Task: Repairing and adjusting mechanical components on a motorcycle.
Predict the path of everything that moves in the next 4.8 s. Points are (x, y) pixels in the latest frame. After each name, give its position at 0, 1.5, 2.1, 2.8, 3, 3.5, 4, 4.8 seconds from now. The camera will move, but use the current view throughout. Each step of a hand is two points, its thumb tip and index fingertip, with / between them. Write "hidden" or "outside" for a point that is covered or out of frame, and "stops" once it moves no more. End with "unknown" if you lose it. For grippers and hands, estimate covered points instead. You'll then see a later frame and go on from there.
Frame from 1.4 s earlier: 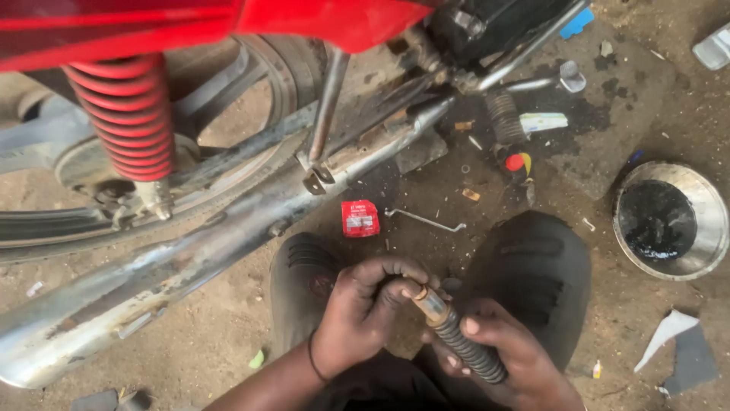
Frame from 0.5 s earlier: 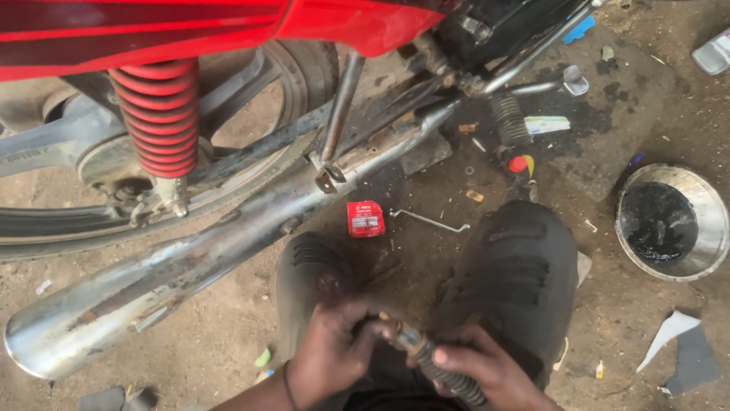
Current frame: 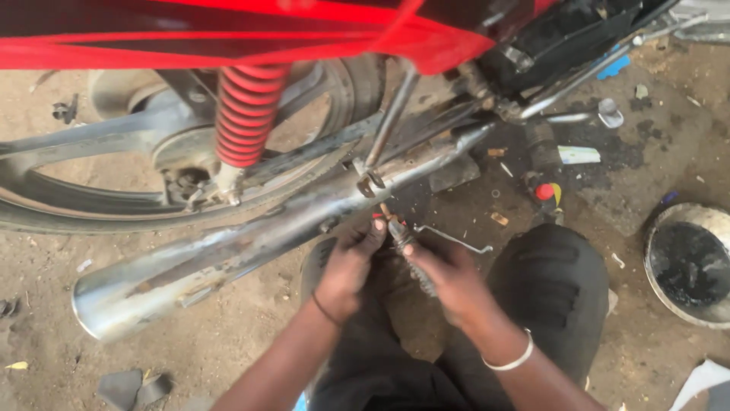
black ribbed rubber footpeg: (411, 253) (389, 219) (388, 214) (391, 217) stops
left hand: (382, 222)/(399, 225) (414, 267)/(357, 188) (410, 257)/(354, 184) (416, 259)/(355, 180) (418, 258)/(354, 180) (418, 261)/(357, 180) (412, 262)/(374, 193) (420, 259)/(356, 189)
right hand: (410, 249)/(403, 254) (380, 201)/(384, 202) (380, 201)/(377, 200) (396, 213)/(392, 213) (468, 204)/(467, 187) (398, 170)/(403, 145) (391, 172)/(402, 165) (383, 184)/(387, 178)

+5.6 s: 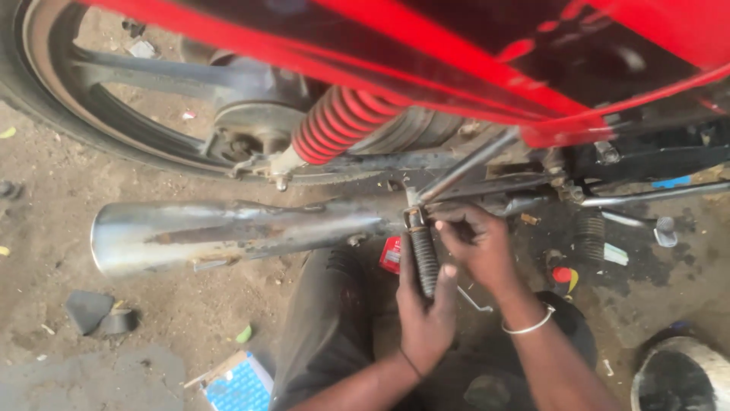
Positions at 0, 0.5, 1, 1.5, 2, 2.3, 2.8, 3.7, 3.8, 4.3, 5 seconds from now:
black ribbed rubber footpeg: (423, 253) (438, 255) (439, 256) (439, 252) (449, 247) (444, 248) (442, 245) (442, 240) (433, 243) stops
left hand: (449, 269)/(410, 233) (464, 277)/(416, 230) (480, 284)/(414, 240) (475, 281)/(421, 238) (473, 264)/(438, 239) (470, 270)/(420, 231) (466, 273)/(419, 232) (461, 255)/(428, 232) (453, 253)/(428, 223) (450, 257)/(421, 229) (453, 261)/(410, 231)
right hand: (439, 224)/(436, 214) (450, 218)/(452, 211) (458, 214)/(453, 207) (465, 211)/(455, 213) (466, 211)/(443, 215) (465, 209)/(448, 213) (456, 209)/(433, 210) (459, 209)/(445, 214) (458, 209)/(446, 211) (454, 209)/(448, 210) (455, 210)/(442, 212)

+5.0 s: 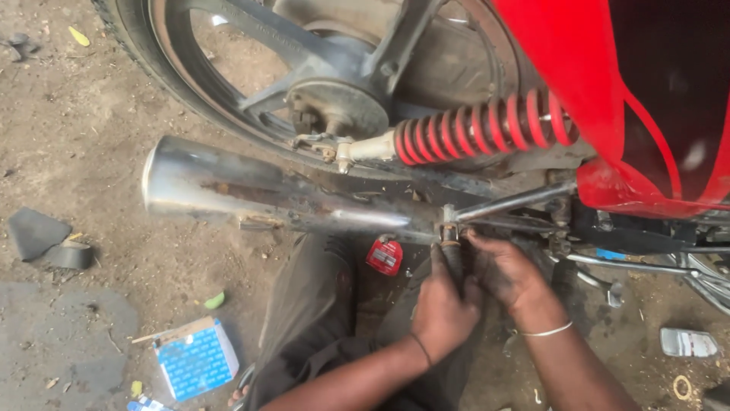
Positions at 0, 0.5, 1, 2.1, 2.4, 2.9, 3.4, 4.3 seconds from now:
black ribbed rubber footpeg: (452, 258) (449, 258) (449, 256) (439, 257) (443, 257) (435, 255) (445, 259) (436, 258)
left hand: (469, 281)/(429, 242) (464, 273)/(440, 235) (464, 269)/(437, 233) (453, 285)/(415, 233) (457, 291)/(416, 234) (453, 296)/(456, 249) (456, 294)/(454, 281) (451, 276)/(444, 245)
right hand: (470, 234)/(454, 232) (467, 231)/(450, 229) (465, 233)/(445, 234) (456, 232)/(439, 228) (457, 226)/(436, 227) (455, 229)/(432, 229) (461, 231)/(440, 229) (448, 225)/(430, 220)

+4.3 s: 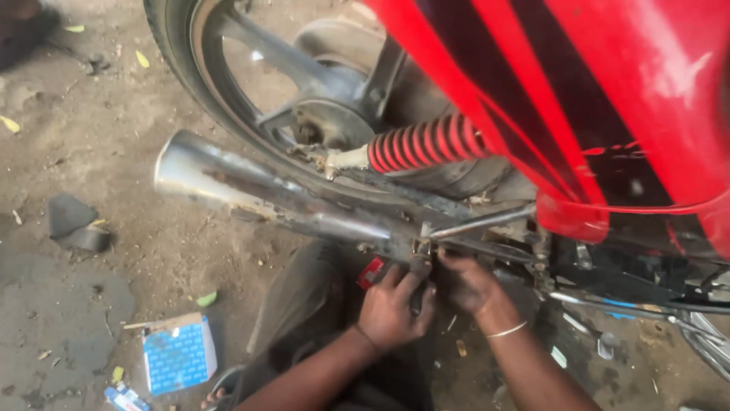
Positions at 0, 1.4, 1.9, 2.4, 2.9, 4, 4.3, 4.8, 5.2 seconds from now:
black ribbed rubber footpeg: (419, 274) (418, 265) (411, 271) (415, 276) (403, 274) (419, 267) (412, 266) (432, 293) (425, 287)
left hand: (432, 293)/(428, 262) (430, 285)/(415, 286) (418, 294)/(409, 293) (431, 303)/(417, 302) (412, 291)/(395, 260) (425, 276)/(430, 233) (423, 280)/(430, 250) (414, 338)/(460, 254) (417, 332)/(436, 240)
right hand: (441, 250)/(425, 244) (452, 300)/(454, 238) (434, 278)/(416, 235) (405, 295)/(391, 245) (451, 258)/(447, 252) (433, 267)/(425, 252) (443, 343)/(449, 328) outside/(408, 410) (427, 347)/(429, 343)

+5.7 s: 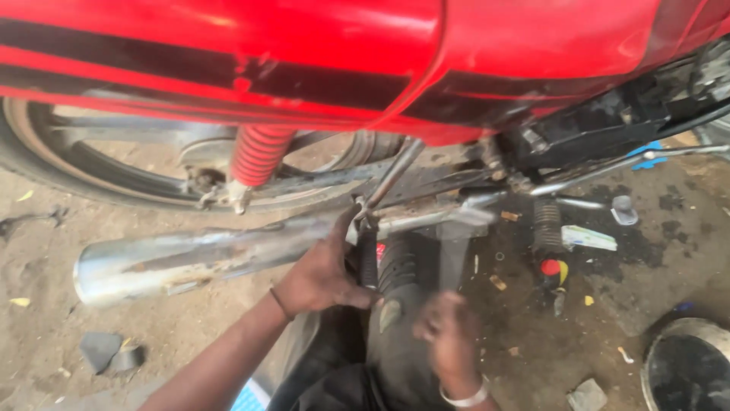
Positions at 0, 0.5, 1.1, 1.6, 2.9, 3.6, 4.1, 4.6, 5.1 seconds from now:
black ribbed rubber footpeg: (367, 251) (360, 260) (361, 256) (354, 251) (348, 245) (350, 247) (352, 254) stops
long steel socket wrench: (454, 260) (400, 268) (407, 253) (411, 257) (393, 256) (440, 232) (451, 240) (385, 253) (465, 224)
left hand: (373, 304)/(356, 210) (371, 303)/(352, 225) (381, 289)/(347, 243) (373, 286)/(366, 214) (359, 298)/(350, 215) (366, 287)/(327, 219) (372, 276)/(342, 240) (370, 278)/(337, 247) (374, 283)/(336, 250)
right hand: (449, 296)/(432, 306) (428, 287)/(425, 305) (420, 289)/(420, 282) (432, 299)/(432, 284) (407, 282)/(398, 301) (439, 266)/(424, 279) (446, 271)/(421, 277) (410, 269)/(407, 289) (450, 277)/(437, 280)

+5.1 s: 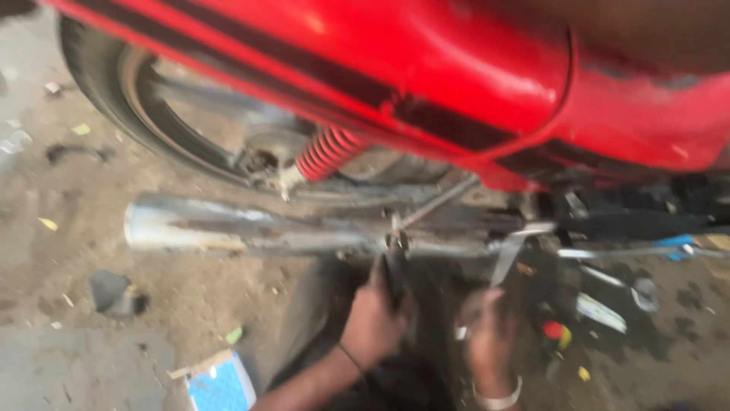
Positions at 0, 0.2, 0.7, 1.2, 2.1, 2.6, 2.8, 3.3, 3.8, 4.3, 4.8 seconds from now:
black ribbed rubber footpeg: (394, 268) (392, 268) (388, 269) (389, 268) (392, 277) (404, 280) (401, 279) (406, 285) (399, 282) (396, 267) (392, 268)
long steel socket wrench: (503, 265) (417, 274) (481, 265) (419, 267) (477, 262) (473, 270) (496, 263) (479, 275) (571, 287) (439, 258) (452, 257)
left hand: (409, 300)/(378, 260) (403, 297)/(390, 269) (396, 295)/(382, 265) (401, 295)/(390, 260) (406, 294)/(381, 257) (412, 310)/(379, 257) (412, 305)/(378, 263) (416, 308)/(382, 268) (405, 306)/(381, 266) (410, 307)/(374, 258) (401, 295)/(378, 253)
right hand: (477, 313)/(462, 312) (462, 304)/(444, 306) (448, 277)/(443, 284) (433, 280)/(436, 276) (465, 282)/(464, 275) (481, 282)/(466, 296) (480, 296)/(474, 297) (477, 312)/(472, 290) (529, 280)/(508, 295) (543, 300)/(516, 296) (456, 293)/(460, 281)

